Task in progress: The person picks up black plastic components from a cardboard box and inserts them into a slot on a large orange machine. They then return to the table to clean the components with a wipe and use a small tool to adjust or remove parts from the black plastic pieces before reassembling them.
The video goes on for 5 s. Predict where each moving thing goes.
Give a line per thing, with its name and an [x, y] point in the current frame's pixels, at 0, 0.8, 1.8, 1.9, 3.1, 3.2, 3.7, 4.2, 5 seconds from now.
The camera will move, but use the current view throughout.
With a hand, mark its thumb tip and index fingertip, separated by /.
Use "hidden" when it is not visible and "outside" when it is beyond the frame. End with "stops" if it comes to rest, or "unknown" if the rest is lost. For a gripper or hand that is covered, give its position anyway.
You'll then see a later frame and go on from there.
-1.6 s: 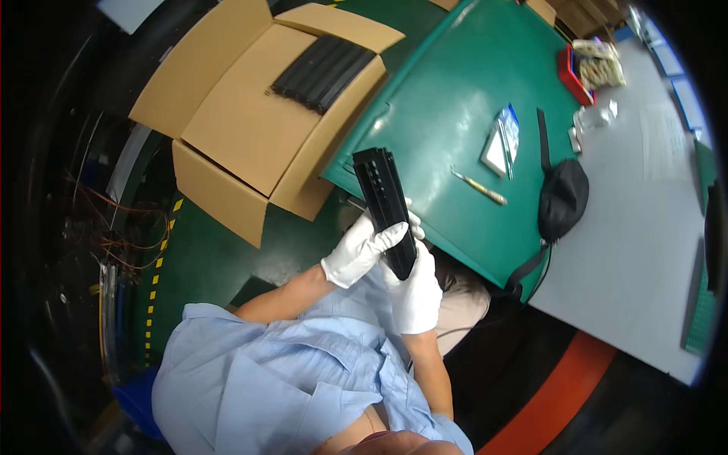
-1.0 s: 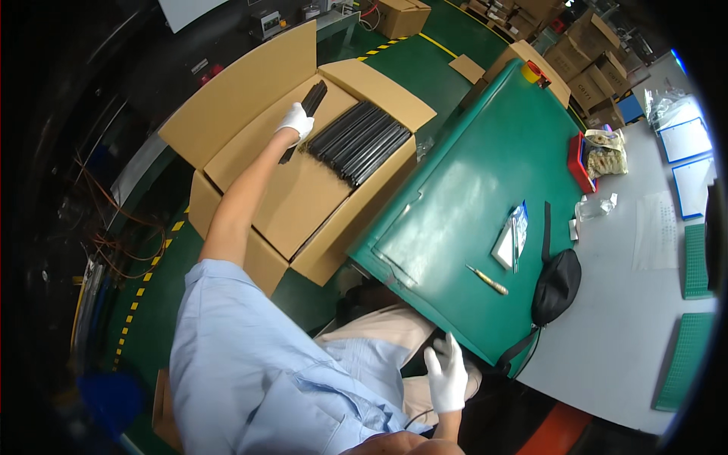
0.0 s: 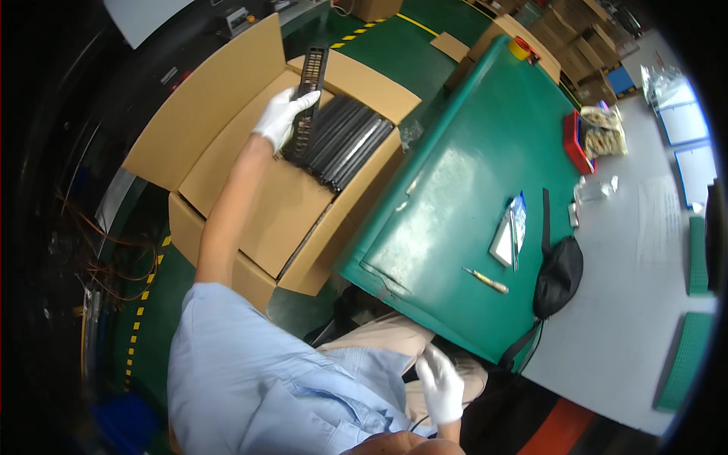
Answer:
long black plastic grille pieces: [306, 105] [314, 156] [317, 125] [302, 122] hidden hidden hidden hidden hidden
orange sliding machine door with window: [560, 430] [560, 430] [560, 430] [560, 430] [560, 430] outside [662, 374] [675, 303] [614, 374]
left hand: [317, 94]/[317, 95] [333, 152]/[316, 144] [342, 112]/[313, 97] [335, 109]/[306, 94] outside outside outside [602, 438]/[600, 438] [608, 442]/[601, 439]
right hand: [419, 365]/[433, 348] [355, 293]/[393, 248] [480, 451]/[475, 449] outside unknown

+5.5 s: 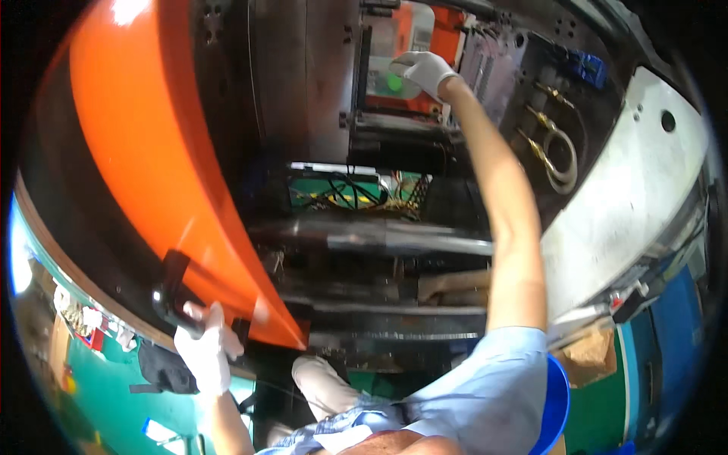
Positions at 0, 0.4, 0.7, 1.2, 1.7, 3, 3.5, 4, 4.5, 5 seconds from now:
orange sliding machine door with window: [154, 188] [93, 227] [84, 246] [72, 310] [83, 279] [93, 292] [269, 180] [415, 202] [410, 220] [320, 243]
long black plastic grille piece: [363, 68] [364, 72] [364, 75] [388, 76] [384, 77] [419, 87] [605, 251] [621, 371] [590, 384] [259, 429]
long black plastic grille piece: hidden hidden hidden [362, 74] [360, 73] [393, 79] [576, 211] [614, 335] [569, 361] [262, 416]
left hand: [210, 305]/[208, 331] [202, 325]/[197, 346] [198, 329]/[199, 340] [202, 323]/[205, 333] [200, 328]/[204, 338] [211, 320]/[216, 331] [347, 352]/[343, 340] [539, 353]/[533, 342] [552, 344]/[539, 330] outside/[219, 439]
right hand: [390, 67]/[393, 62] [356, 32]/[367, 30] [373, 33]/[378, 36] [360, 33]/[369, 38] [358, 34]/[363, 40] [397, 36]/[399, 46] [629, 153]/[616, 147] [667, 323]/[665, 293] [611, 373]/[610, 317] outside/[225, 430]

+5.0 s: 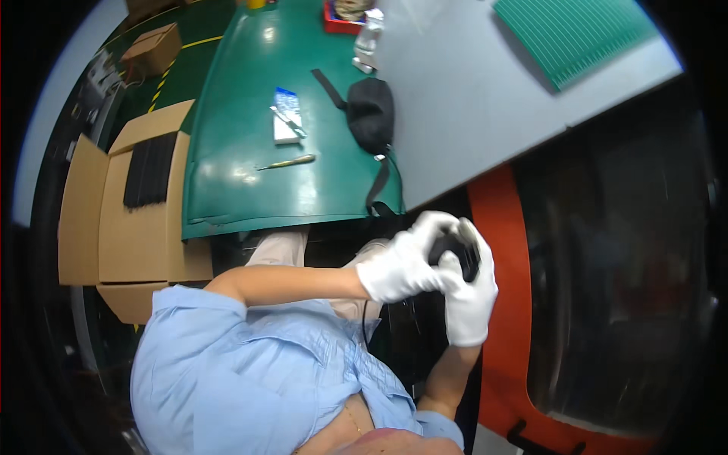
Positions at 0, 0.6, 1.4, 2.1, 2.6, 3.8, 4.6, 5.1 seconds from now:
long black plastic grille piece: [466, 259] [303, 183] [293, 184] stops
long black plastic grille piece: [446, 250] [251, 251] [267, 249] [274, 244] [285, 249] [286, 241] [295, 243] [293, 245]
green utility knife: [288, 122] [288, 122] [323, 119] [318, 124] stops
white sponge in blue and clear wrapper: [287, 117] [287, 117] [287, 117] [290, 123] [320, 207] [319, 175] [332, 181] [330, 183]
left hand: [461, 276]/[458, 220] [233, 208]/[238, 210] [259, 201]/[264, 206] [279, 219]/[265, 220] [291, 231]/[280, 218] [291, 224]/[278, 222] [295, 224]/[290, 209] [295, 230]/[289, 221]
right hand: [442, 254]/[465, 226] [255, 207]/[261, 183] [329, 135]/[340, 142] [279, 141]/[284, 140] [294, 221]/[291, 203] [318, 178]/[313, 188] [284, 212]/[290, 187] [285, 208]/[292, 188]

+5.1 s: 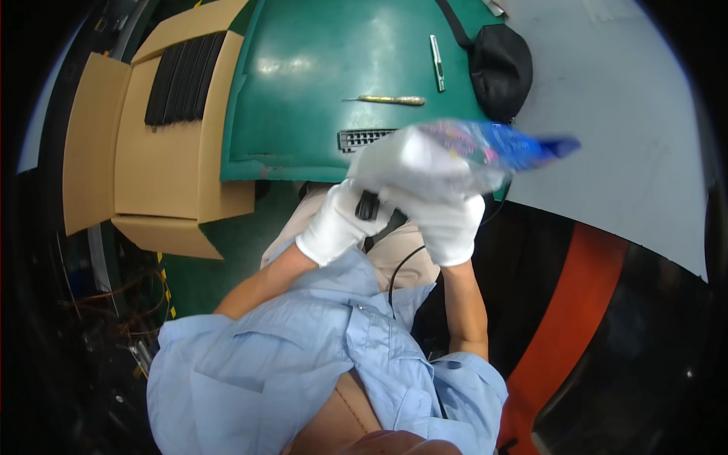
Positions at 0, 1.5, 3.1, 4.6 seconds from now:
long black plastic grille piece: [367, 207] [329, 192] [348, 242] [309, 252]
green utility knife: [437, 63] [420, 22] [389, 61] [389, 61]
white sponge in blue and clear wrapper: [449, 159] [382, 35] stops
small scraper tool with yellowish handle: [388, 100] [388, 100] [389, 234] [326, 283]
left hand: [388, 213]/[380, 196] [361, 194]/[342, 191] [360, 247]/[377, 206] [317, 218]/[326, 233]
right hand: [388, 191]/[403, 163] [418, 44]/[432, 32] [355, 247]/[368, 244] [338, 288]/[326, 283]

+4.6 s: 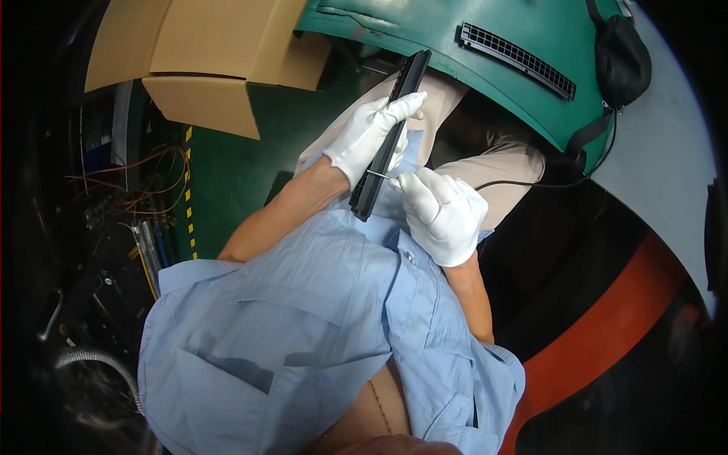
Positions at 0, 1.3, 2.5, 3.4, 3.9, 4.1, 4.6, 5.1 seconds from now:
long black plastic grille piece: [389, 134] [385, 158] [412, 161] [436, 150] [437, 162] [410, 148] [430, 53] [395, 87]
small scraper tool with yellowish handle: [396, 180] [389, 201] hidden [457, 168] [503, 128] [488, 126] [449, 123] [412, 122]
left hand: [417, 96]/[418, 119] [380, 111]/[393, 159] [409, 126]/[409, 177] [426, 71]/[424, 156] [416, 85]/[453, 159] [513, 196]/[502, 94] outside [425, 36]/[428, 67]
right hand: [412, 190]/[406, 176] [392, 207]/[398, 201] [463, 104]/[465, 87] [464, 185]/[462, 166] [485, 150]/[494, 141] [452, 187]/[479, 193] [442, 134]/[453, 124] [418, 130]/[417, 120]

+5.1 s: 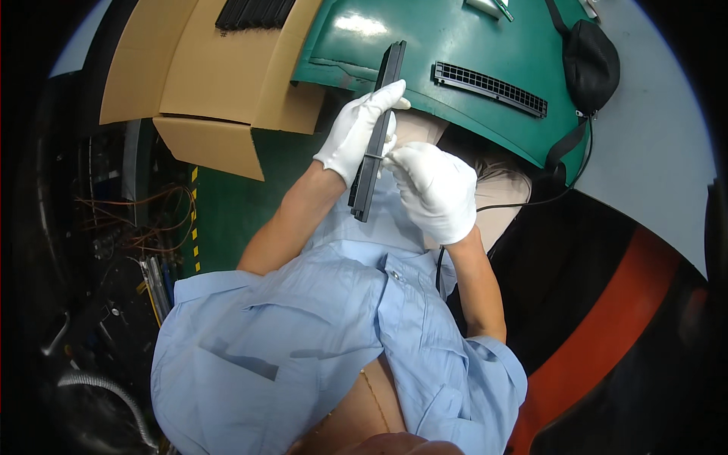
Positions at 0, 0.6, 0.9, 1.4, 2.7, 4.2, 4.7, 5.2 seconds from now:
long black plastic grille piece: [490, 89] [490, 89] [490, 89] [490, 89] [490, 89] [496, 91] [476, 89] [404, 101]
long black plastic grille piece: [378, 131] [373, 121] [376, 148] [388, 194] [405, 172] [385, 33] [374, 5] [371, 12]
small scraper tool with yellowish handle: [389, 160] [381, 223] [382, 200] [419, 167] [421, 178] hidden [481, 98] hidden
left hand: [398, 84]/[405, 109] [392, 74]/[394, 104] [365, 94]/[383, 140] [377, 153]/[389, 206] [394, 107]/[401, 175] [392, 48]/[374, 12] [392, 21]/outside [439, 91]/[445, 76]
right hand: [399, 167]/[396, 158] [389, 230]/[385, 218] [400, 215]/[388, 198] [431, 184]/[427, 169] [438, 193]/[430, 177] [494, 89]/[503, 82] [486, 103]/[484, 77] [489, 136]/[469, 135]

